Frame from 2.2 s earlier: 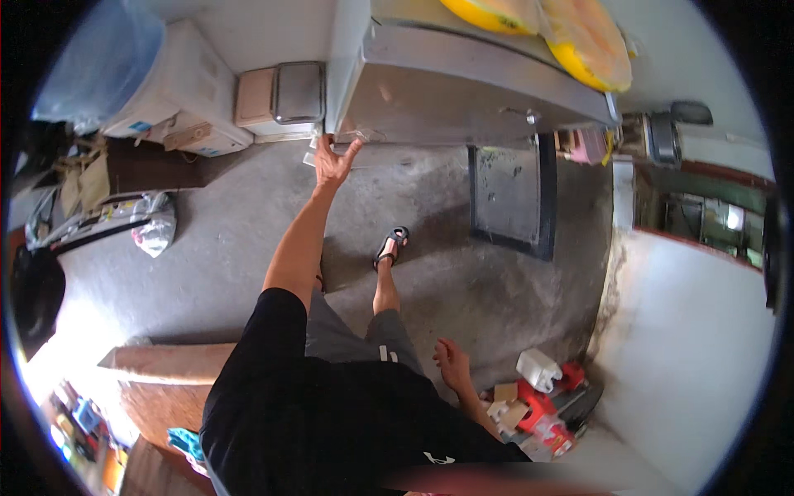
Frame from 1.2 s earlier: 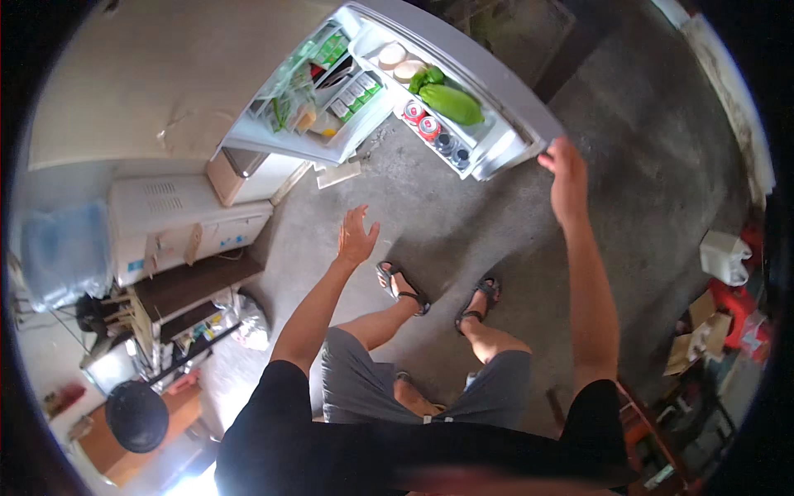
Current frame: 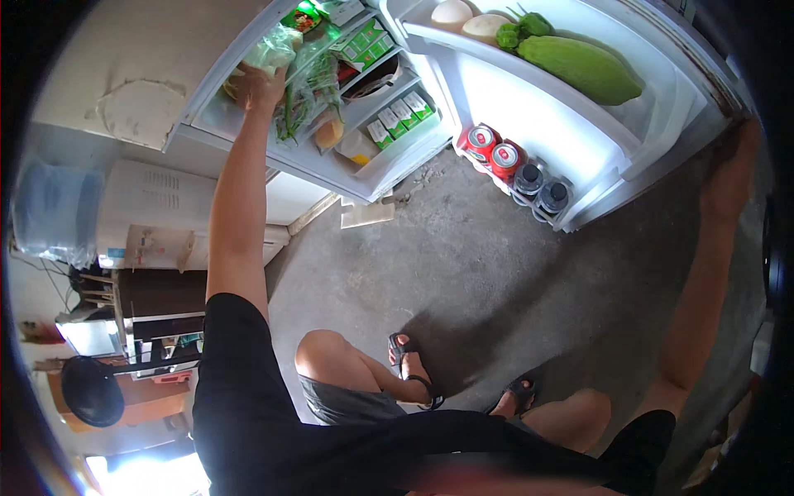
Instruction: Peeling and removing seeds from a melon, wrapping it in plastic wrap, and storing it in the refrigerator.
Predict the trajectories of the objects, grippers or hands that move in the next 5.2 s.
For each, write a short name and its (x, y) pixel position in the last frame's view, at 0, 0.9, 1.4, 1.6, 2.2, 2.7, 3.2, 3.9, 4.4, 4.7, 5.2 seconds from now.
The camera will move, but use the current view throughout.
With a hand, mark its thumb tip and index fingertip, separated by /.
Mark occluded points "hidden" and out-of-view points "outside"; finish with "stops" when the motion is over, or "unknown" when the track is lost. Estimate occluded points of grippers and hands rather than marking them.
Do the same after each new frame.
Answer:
lower refrigerator door: (571, 112) (541, 111) stops
clear plastic bag of eggs: hidden hidden hidden hidden hidden (298, 70) (313, 69) (480, 219) (506, 281) (500, 280) (485, 291)
left hand: (281, 63)/(228, 60) (205, 50)/(213, 40) (289, 59)/(279, 48) (282, 74)/(273, 58) (259, 98)/(278, 80) (254, 80)/(281, 62) (293, 78)/(312, 63) (452, 245)/(460, 214) (361, 133)/(337, 119) (349, 119)/(336, 115) (348, 125)/(337, 117)
right hand: (742, 128)/(724, 99) (448, 176)/(449, 135) (297, 53)/(315, 15) (243, 50)/(275, 29) (279, 39)/(296, 24) (284, 21)/(290, 19) (302, 19)/(301, 27) (511, 198)/(508, 200) (534, 289)/(532, 283) (530, 299)/(529, 292) (519, 312)/(518, 305)

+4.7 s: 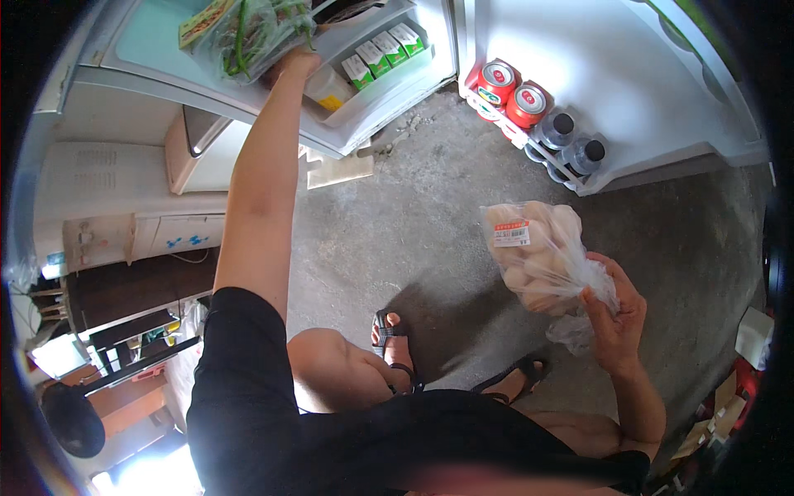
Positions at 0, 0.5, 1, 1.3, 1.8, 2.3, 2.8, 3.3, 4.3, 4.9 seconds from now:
clear plastic bag of eggs: (543, 263) (521, 280) (499, 280) (482, 285) (483, 251) (378, 157) (309, 81) (305, 74) (304, 52) (302, 63)
small wrapped yellowish food piece: (283, 64) (290, 59) (251, 178) (175, 154) stops
left hand: (321, 57)/(304, 53) (320, 62)/(305, 55) (286, 194)/(231, 167) (195, 160)/(165, 169) (178, 147)/(156, 160) (348, 164)/(415, 151) (279, 97)/(313, 64) (279, 86)/(298, 61) (290, 61)/(281, 57) (335, 84)/(299, 62)
right hand: (584, 291)/(579, 280) (569, 306)/(566, 296) (555, 295)/(552, 289) (543, 289)/(539, 276) (535, 253)/(530, 247) (406, 129)/(401, 129) (300, 47)/(302, 54) (308, 64)/(316, 50) (300, 52)/(320, 27) (311, 60)/(340, 40)

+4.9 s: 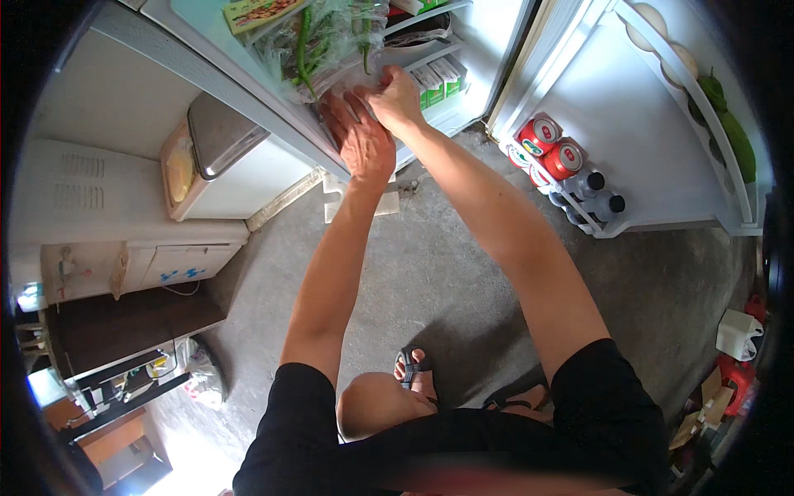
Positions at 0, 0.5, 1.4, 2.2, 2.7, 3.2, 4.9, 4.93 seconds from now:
yellow seasoning packet: (261, 12) (261, 12) outside (559, 265) (604, 158) (596, 163) hidden hidden
left hand: (378, 118)/(346, 88) (361, 135)/(334, 108) (372, 39)/(406, 7) (542, 296)/(558, 293) (538, 297)/(549, 289) (532, 291)/(543, 281) unknown
right hand: (356, 88)/(383, 70) (425, 173)/(431, 146) (561, 385)/(560, 385) (577, 259)/(573, 240) (625, 162)/(623, 158) (605, 166)/(604, 165) unknown

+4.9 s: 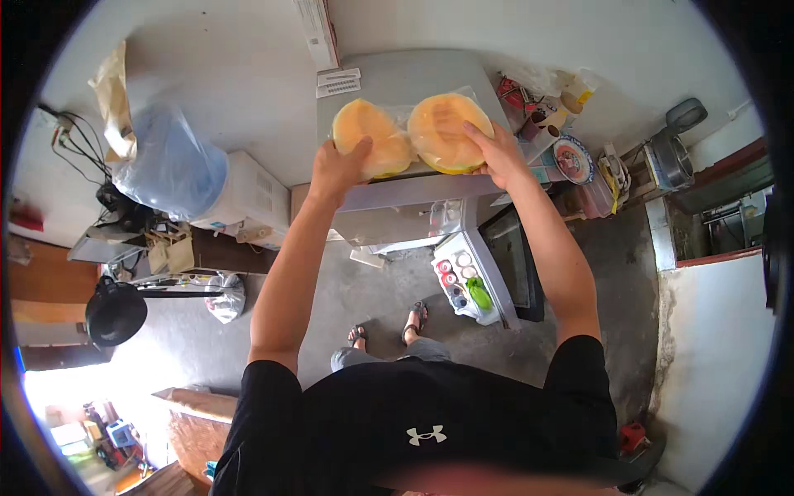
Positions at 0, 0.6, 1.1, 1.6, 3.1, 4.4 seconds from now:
plastic-wrapped melon halves: (411, 135) (426, 187) (419, 322) (402, 255) (392, 195) (389, 203)
left hand: (370, 140)/(354, 144) (376, 206)/(375, 195) (381, 326)/(387, 317) (373, 262)/(377, 256) (382, 205)/(369, 197) (386, 209)/(385, 202)
right hand: (463, 123)/(464, 122) (492, 183)/(484, 166) (461, 322)/(463, 309) (429, 253)/(429, 245) (415, 183)/(419, 189) (402, 202)/(411, 190)

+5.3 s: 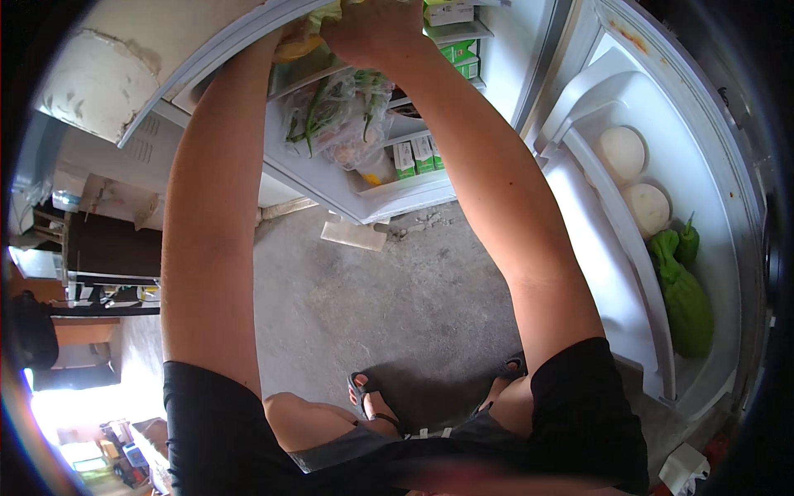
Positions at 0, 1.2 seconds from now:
left hand: outside (419, 315)/(423, 304)
right hand: (330, 20)/(355, 5) (497, 353)/(501, 358)

